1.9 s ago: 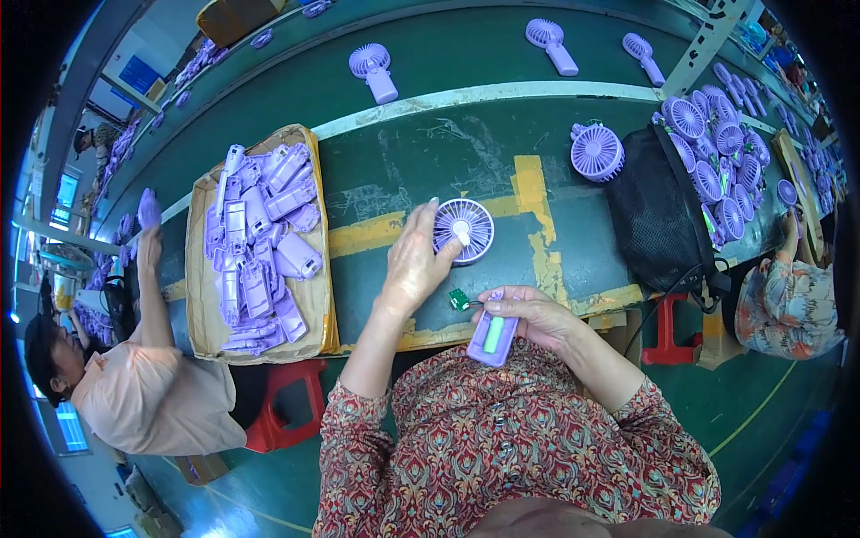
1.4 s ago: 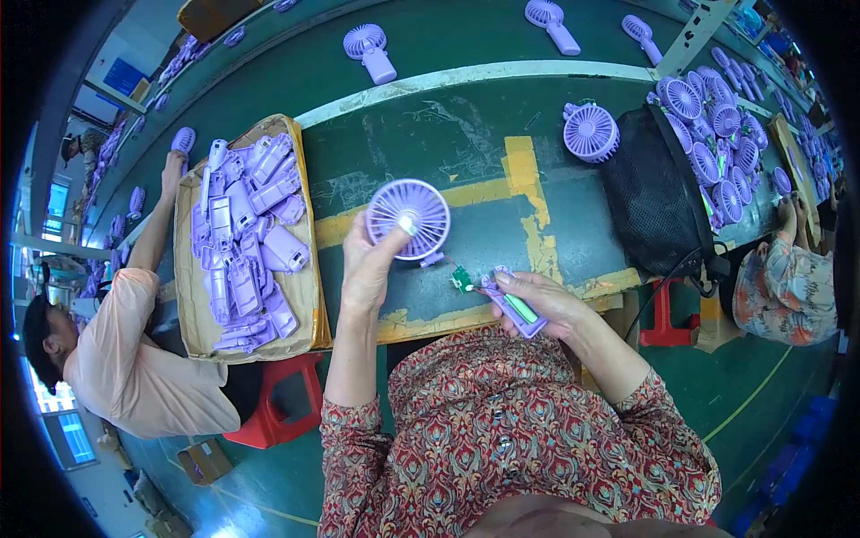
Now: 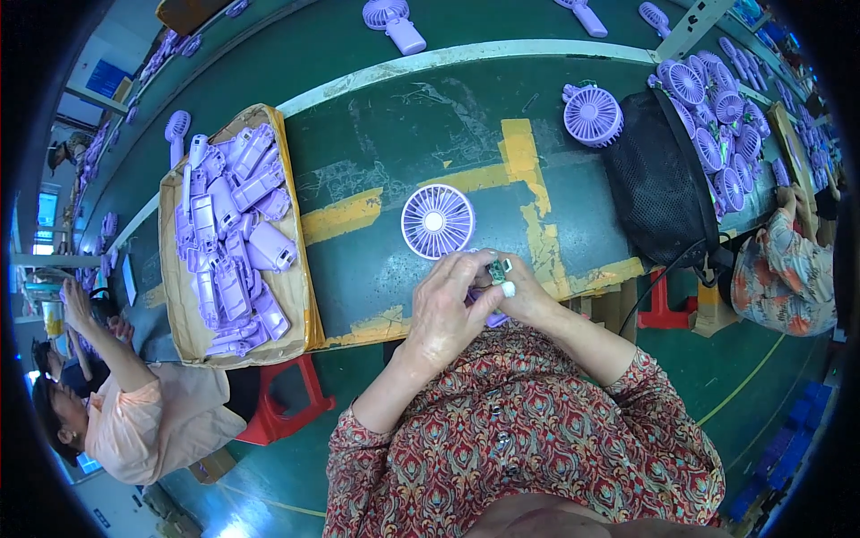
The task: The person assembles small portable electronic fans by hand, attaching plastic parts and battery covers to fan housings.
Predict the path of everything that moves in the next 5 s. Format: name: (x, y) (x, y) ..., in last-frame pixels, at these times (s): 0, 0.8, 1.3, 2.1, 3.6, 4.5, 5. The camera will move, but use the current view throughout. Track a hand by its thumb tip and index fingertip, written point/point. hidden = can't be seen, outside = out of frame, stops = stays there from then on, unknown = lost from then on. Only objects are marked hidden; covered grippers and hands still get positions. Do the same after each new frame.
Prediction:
round purple fan head: (438, 222) (446, 210) (446, 208) (445, 206) stops
purple handle housing with green battery: (492, 311) (486, 283) (484, 283) (484, 282) (483, 288) (478, 284) (473, 281)
left hand: (496, 292)/(486, 257) (447, 279)/(442, 264) (452, 278)/(450, 274) (449, 269)/(449, 262) (456, 285)/(465, 255) (440, 287)/(441, 265) (456, 308)/(458, 284)
right hand: (469, 283)/(466, 270) (483, 246)/(462, 258) (484, 232)/(462, 251) (482, 237)/(462, 252) (470, 270)/(454, 261) (479, 249)/(457, 258) (473, 251)/(449, 259)

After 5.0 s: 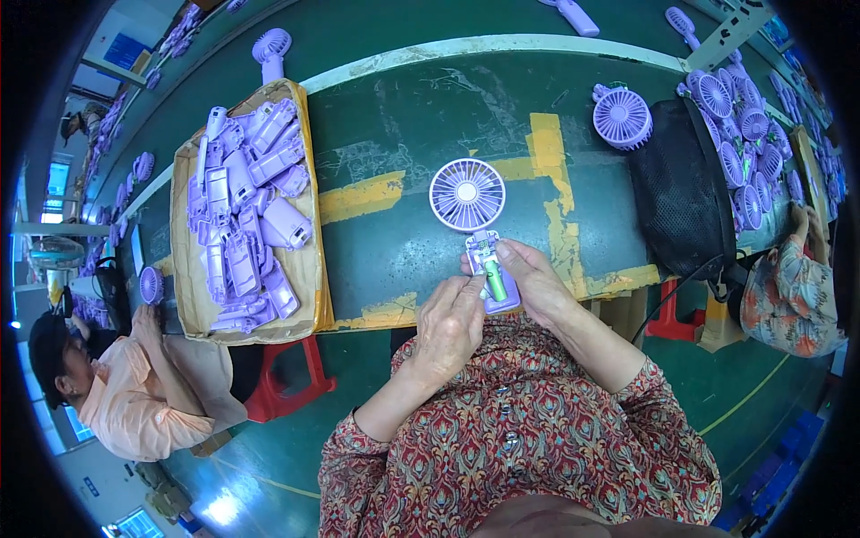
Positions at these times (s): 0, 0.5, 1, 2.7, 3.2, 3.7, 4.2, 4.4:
round purple fan head: (466, 195) (489, 212) hidden (471, 195) stops
purple handle housing with green battery: (493, 276) (506, 292) hidden (496, 281) (496, 280) (495, 276) (493, 277) hidden
purple handle cover with display window: (286, 223) (286, 223) (301, 232) (467, 274) (477, 277) stops
left hand: (473, 302)/(479, 277) (363, 266)/(372, 245) (284, 239)/(309, 208) (474, 305)/(438, 263) (485, 310)/(450, 258) (489, 312)/(455, 260) (487, 317)/(454, 261) (484, 317)/(451, 262)
right hand: (497, 246)/(471, 251) (516, 263)/(491, 264) unknown

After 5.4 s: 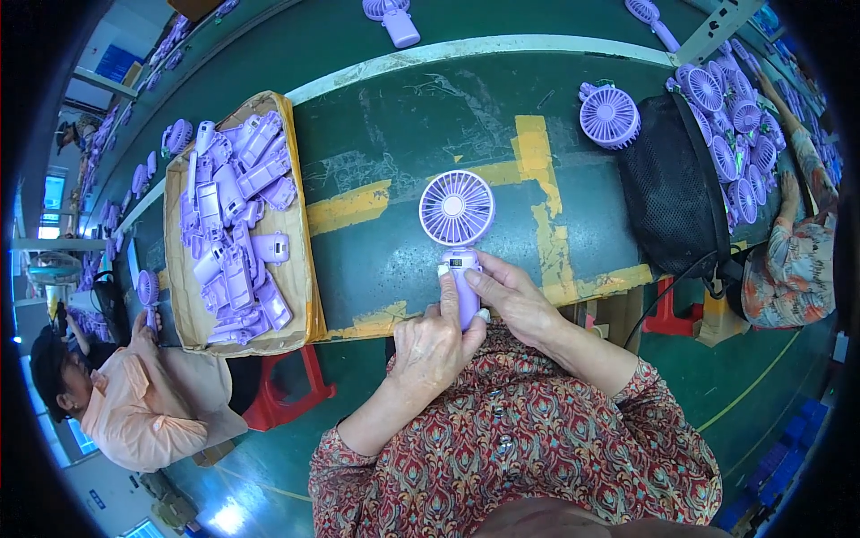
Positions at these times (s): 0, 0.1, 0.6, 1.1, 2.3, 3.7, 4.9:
round purple fan head: (457, 208) (455, 209) (456, 207) (455, 206) (498, 220) (482, 204) (493, 215)
purple handle housing with green battery: hidden hidden hidden hidden (467, 299) (481, 280) (491, 297)
purple handle cover with display window: (462, 289) (461, 289) (459, 288) (462, 288) (478, 304) (469, 286) (477, 302)
left hand: (478, 319)/(438, 271) (475, 319)/(436, 272) (469, 321)/(438, 268) (473, 321)/(442, 270) (490, 326)/(472, 303) (486, 310)/(474, 288) (493, 328)/(482, 295)
right hand: (468, 271)/(452, 254) (471, 270)/(452, 255) (467, 274)/(451, 254) (465, 274)/(453, 252) (483, 295)/(469, 264) (472, 289)/(467, 251) (483, 307)/(473, 263)

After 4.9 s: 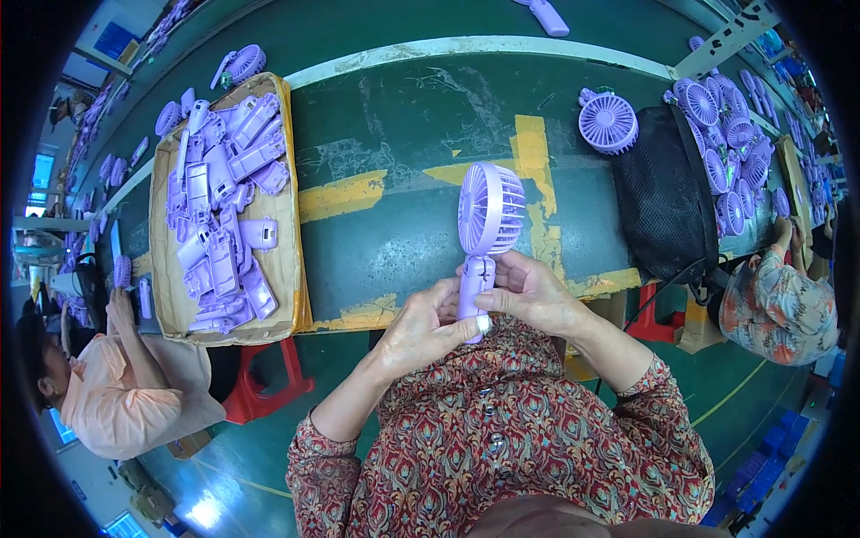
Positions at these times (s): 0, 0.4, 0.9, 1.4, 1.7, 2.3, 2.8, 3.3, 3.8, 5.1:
round purple fan head: (490, 208) (485, 212) (492, 193) (506, 185) (505, 181) (495, 180) (490, 184) (488, 178) (481, 179) (503, 211)
purple handle housing with green battery: (485, 292) (483, 293) (487, 281) (483, 266) (490, 265) (495, 260) hidden hidden hidden hidden
purple handle cover with display window: (470, 297) (468, 299) (466, 282) (431, 252) (469, 258) (478, 257) (477, 261) (476, 255) (474, 266) (486, 293)
left hand: (486, 324)/(474, 290) (483, 327)/(472, 289) (483, 312)/(467, 274) (451, 276)/(420, 242) (478, 286)/(446, 232) (485, 286)/(460, 237) (485, 294)/(458, 247) (486, 288)/(458, 240) (470, 260)/(483, 276) (492, 316)/(472, 306)
right hand: (478, 301)/(467, 257) (479, 304)/(463, 265) (488, 273)/(469, 244) (508, 239)/(481, 235) (507, 240)/(480, 231) (499, 262)/(471, 230) (495, 264)/(466, 233) (484, 231)/(462, 230) (487, 229)/(465, 236) (487, 283)/(474, 257)

